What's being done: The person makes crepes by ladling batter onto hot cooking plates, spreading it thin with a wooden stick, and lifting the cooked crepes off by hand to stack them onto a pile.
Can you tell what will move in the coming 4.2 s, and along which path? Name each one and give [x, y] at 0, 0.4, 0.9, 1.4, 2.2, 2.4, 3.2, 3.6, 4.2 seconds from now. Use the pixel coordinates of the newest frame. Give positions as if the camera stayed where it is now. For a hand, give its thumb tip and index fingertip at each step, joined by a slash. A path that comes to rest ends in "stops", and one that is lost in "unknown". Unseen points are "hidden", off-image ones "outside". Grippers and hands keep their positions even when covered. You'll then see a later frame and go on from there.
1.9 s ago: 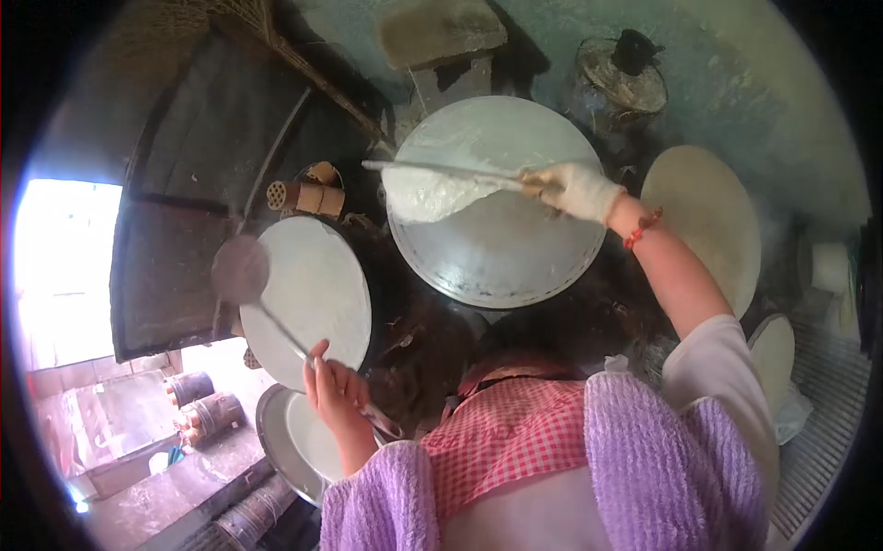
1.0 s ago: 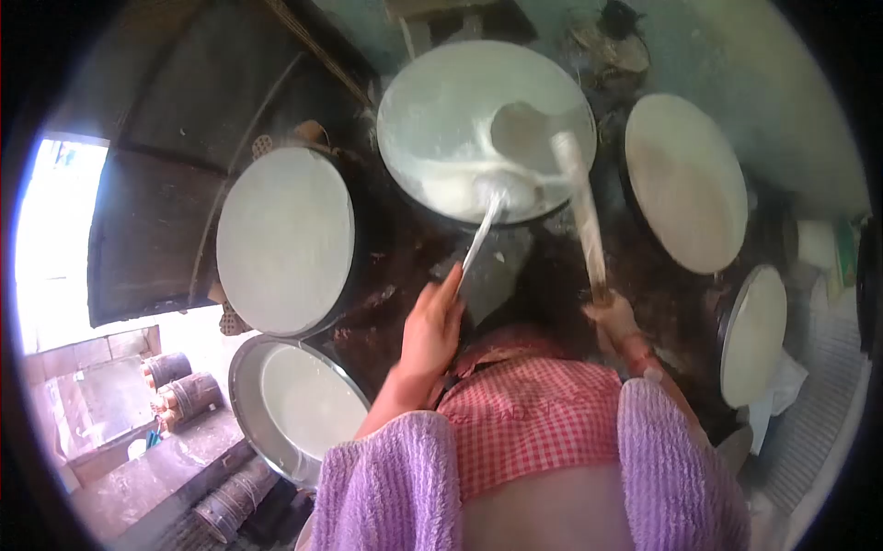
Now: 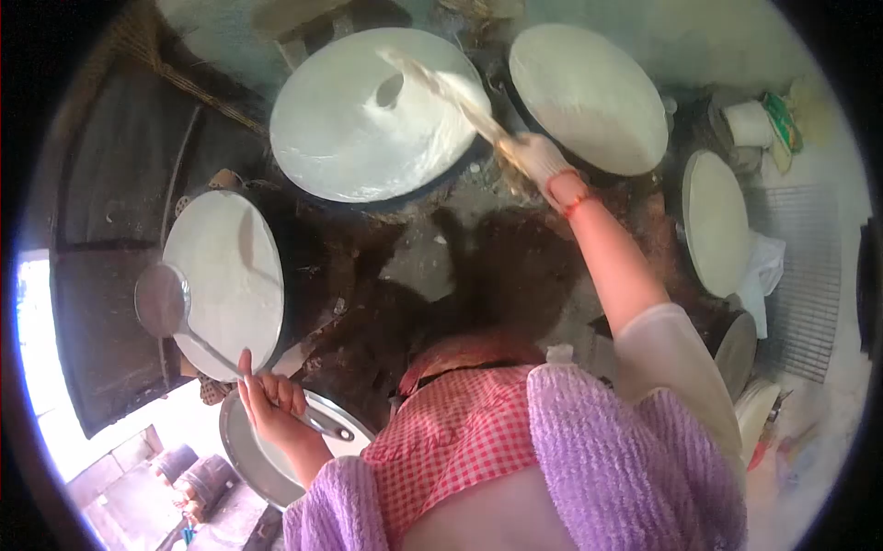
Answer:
long-handled metal ladle: [204, 346] [239, 298] [291, 248] [340, 118] [296, 164] [204, 191] [325, 263] [749, 364] [741, 403]
flat wooden spreading stick: [472, 114] [488, 121] [456, 113] [436, 123] [485, 145] [375, 179] [501, 197] [703, 427] [711, 438]
left hand: [245, 377]/[245, 351] [278, 336]/[281, 311] [332, 297]/[325, 278] [363, 156]/[363, 152] [288, 230]/[318, 192] [184, 242]/[219, 203] [292, 341]/[318, 313] [740, 368]/[733, 372] [736, 395]/[741, 396]
right hand: [500, 145]/[501, 160] [518, 156]/[516, 174] [483, 161]/[479, 150] [477, 166]/[467, 156] [492, 173]/[486, 163] [431, 222]/[426, 202] [528, 280]/[522, 248] [673, 445]/[676, 439] [691, 449]/[689, 446]

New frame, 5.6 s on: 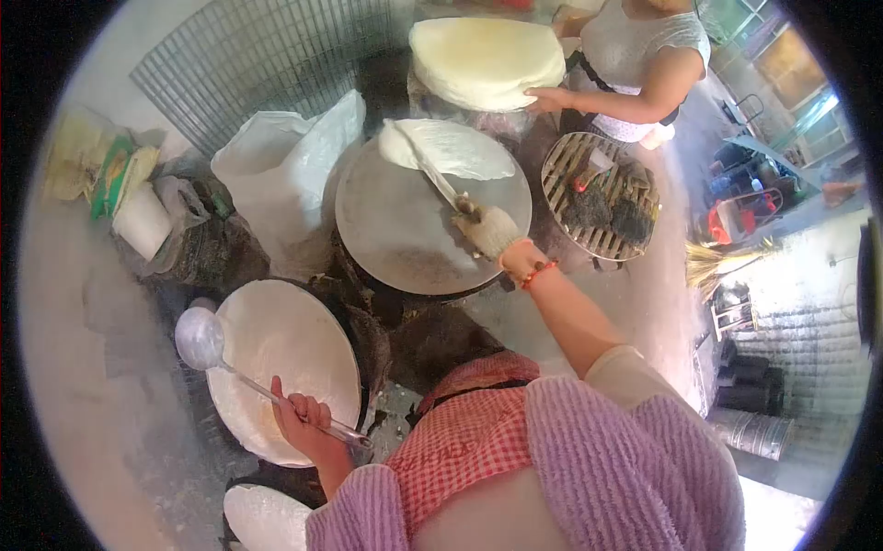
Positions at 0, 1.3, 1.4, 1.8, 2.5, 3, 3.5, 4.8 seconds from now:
long-handled metal ladle: [246, 380] [311, 398] [318, 429] [329, 472] [306, 417] [355, 306] [418, 323] [286, 491]
flat wooden spreading stick: [443, 185] [473, 197] [493, 153] [478, 163] [438, 212] [488, 201] [497, 270] [501, 296]
left hand: [272, 400]/[272, 381] [356, 409]/[341, 384] [363, 433]/[346, 408] [368, 469]/[351, 448] [343, 424]/[336, 405] [392, 361]/[362, 344] [443, 393]/[419, 366] [325, 508]/[320, 481]
right hand: [467, 223]/[468, 217] [511, 218]/[499, 202] [518, 195]/[508, 182] [516, 181]/[497, 172] [507, 201]/[492, 198] [529, 212]/[517, 205] [568, 281]/[555, 275] [522, 314]/[531, 304]

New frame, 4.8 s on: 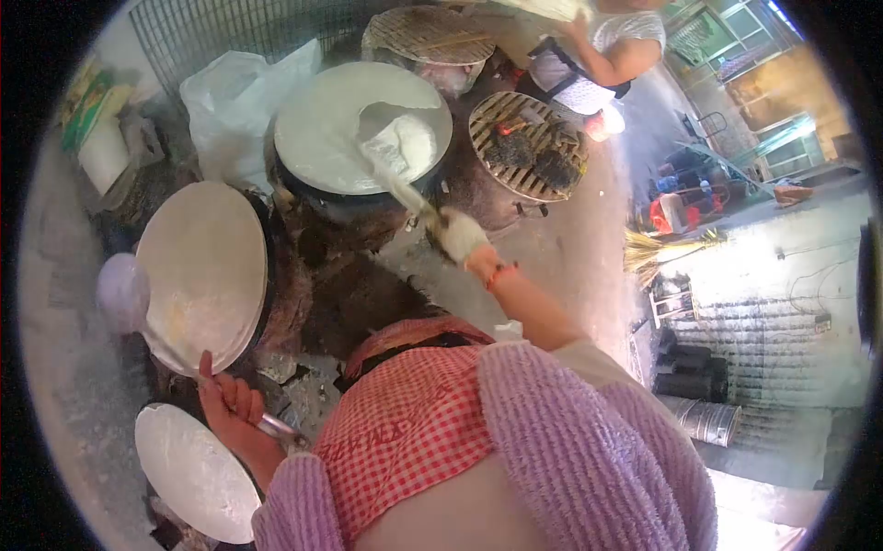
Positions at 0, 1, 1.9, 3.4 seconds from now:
long-handled metal ladle: [168, 353] [336, 236] [242, 318] [314, 320]
flat wooden spreading stick: [411, 198] [452, 119] [416, 141] [437, 131]
left hand: [202, 379]/[205, 353] [375, 260]/[361, 246] [285, 334]/[276, 325] [374, 362]/[368, 317]
right hand: [429, 212]/[442, 214] [463, 127]/[461, 135] [441, 159]/[437, 151] [468, 170]/[457, 161]

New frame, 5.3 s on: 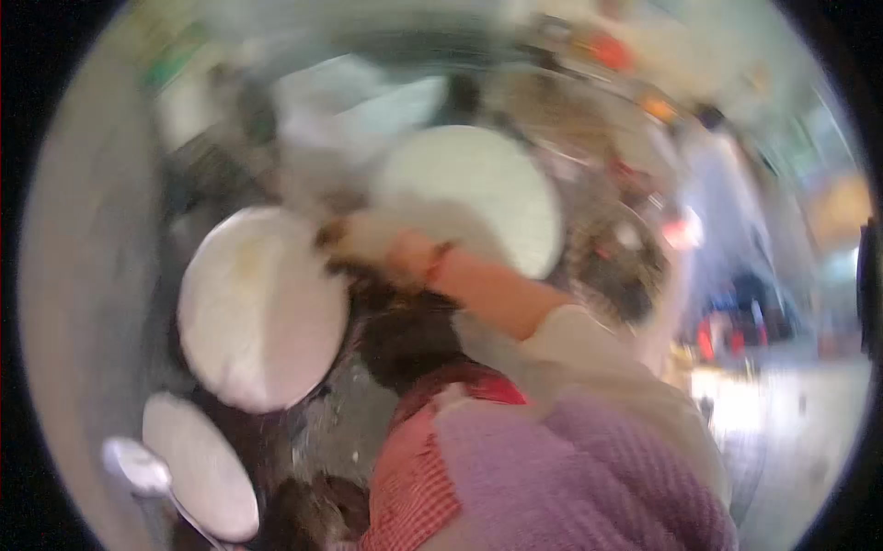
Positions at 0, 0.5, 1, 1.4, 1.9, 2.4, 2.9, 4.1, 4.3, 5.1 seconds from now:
long-handled metal ladle: [182, 512] [256, 550] [246, 546] [252, 544] outside [340, 537] [420, 390] outside outside outside
flat wooden spreading stick: [317, 220] [208, 167] [159, 276] [137, 263] [117, 311] hidden hidden [365, 467] outside outside
thin white crepe with a golden spot: [263, 309] [263, 309] [261, 312] [238, 318] [210, 385] [426, 164] [592, 32] [558, 116] stops
left hand: outside/[241, 548] outside outside outside outside outside/[364, 539] [425, 415]/[429, 379] outside outside outside
right hand: [329, 263]/[325, 248] [218, 196]/[217, 190] [198, 261]/[185, 259] [178, 260]/[168, 251] [151, 333]/[131, 316] [556, 29]/outside outside [468, 427]/[434, 428] outside outside

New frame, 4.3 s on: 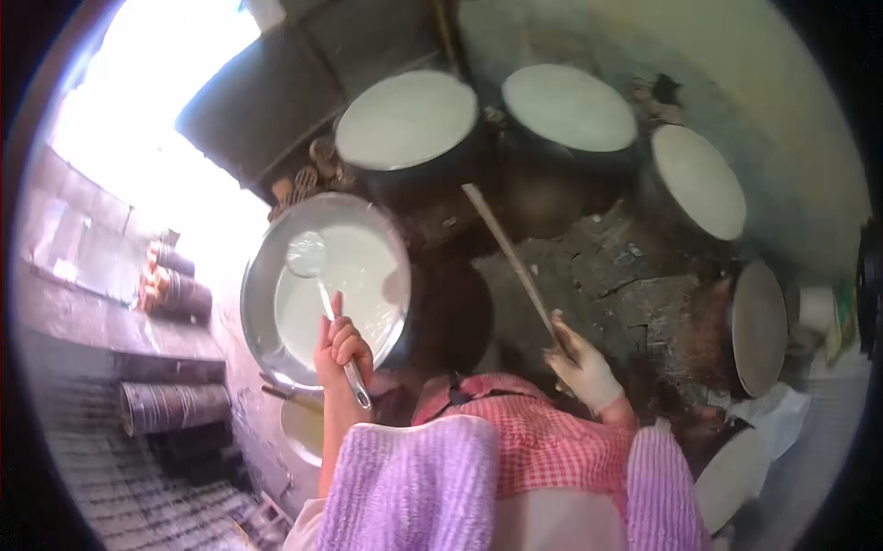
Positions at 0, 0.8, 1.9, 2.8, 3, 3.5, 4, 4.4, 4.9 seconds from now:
long-handled metal ladle: [324, 296] [336, 304] [259, 331] [245, 347] [254, 342] [422, 249] [800, 299] [788, 365] [802, 277]
flat wooden spreading stick: [521, 273] [365, 275] [323, 291] [333, 229] [366, 230] [616, 255] [753, 398] [759, 402] [775, 355]
left hand: [322, 318]/[336, 294] [341, 314]/[350, 317] [256, 343]/[262, 325] [257, 367]/[269, 354] [259, 362]/[271, 351] [404, 270]/[419, 278] [792, 285]/[792, 311] [786, 371]/[781, 374] [790, 288]/[789, 290]
right hand: [551, 359]/[553, 326] [386, 293]/[389, 284] [358, 283]/[356, 288] [375, 271]/[375, 242] [408, 278]/[410, 253] [604, 319]/[614, 304] [727, 414]/[729, 414] [732, 408]/[736, 414] [757, 360]/[760, 364]

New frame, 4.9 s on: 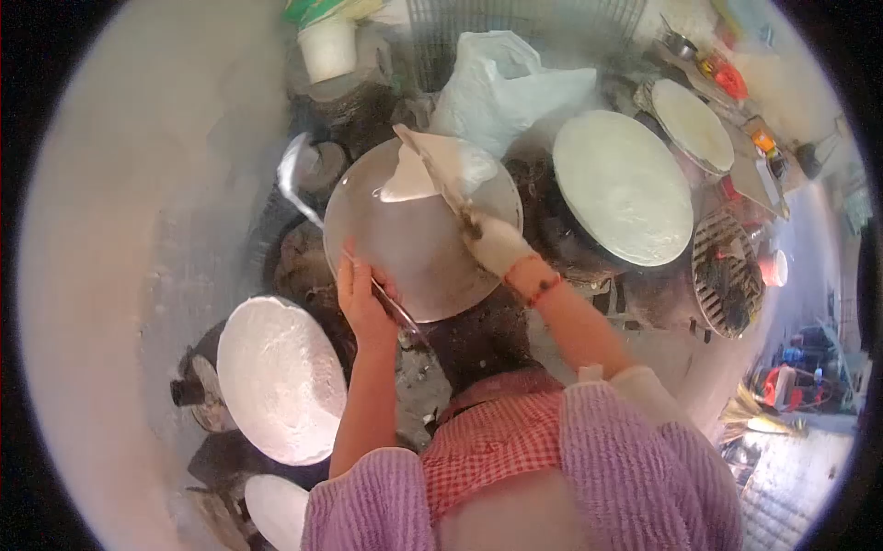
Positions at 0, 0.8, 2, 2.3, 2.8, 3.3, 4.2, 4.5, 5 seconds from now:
long-handled metal ladle: [317, 220] [253, 423] [281, 465] [297, 486] [280, 471] [263, 427] [373, 357] [443, 334] [312, 493]
flat wooden spreading stick: [446, 189] [402, 211] [395, 224] [444, 183] [382, 215] [390, 234] [441, 270] [547, 274] [426, 347]
left hand: [353, 259]/[353, 241] [289, 442]/[291, 428] [333, 461]/[321, 447] [347, 476]/[336, 465] [326, 469]/[319, 458] [308, 436]/[304, 423] [410, 408]/[384, 389] [447, 375]/[433, 349] [337, 505]/[338, 487]
right hand: [469, 235]/[469, 215] [434, 246]/[441, 228] [444, 246]/[434, 238] [481, 206]/[472, 191] [444, 241]/[424, 224] [471, 221]/[452, 217] [506, 267]/[492, 254] [562, 342]/[564, 321] [440, 370]/[438, 371]

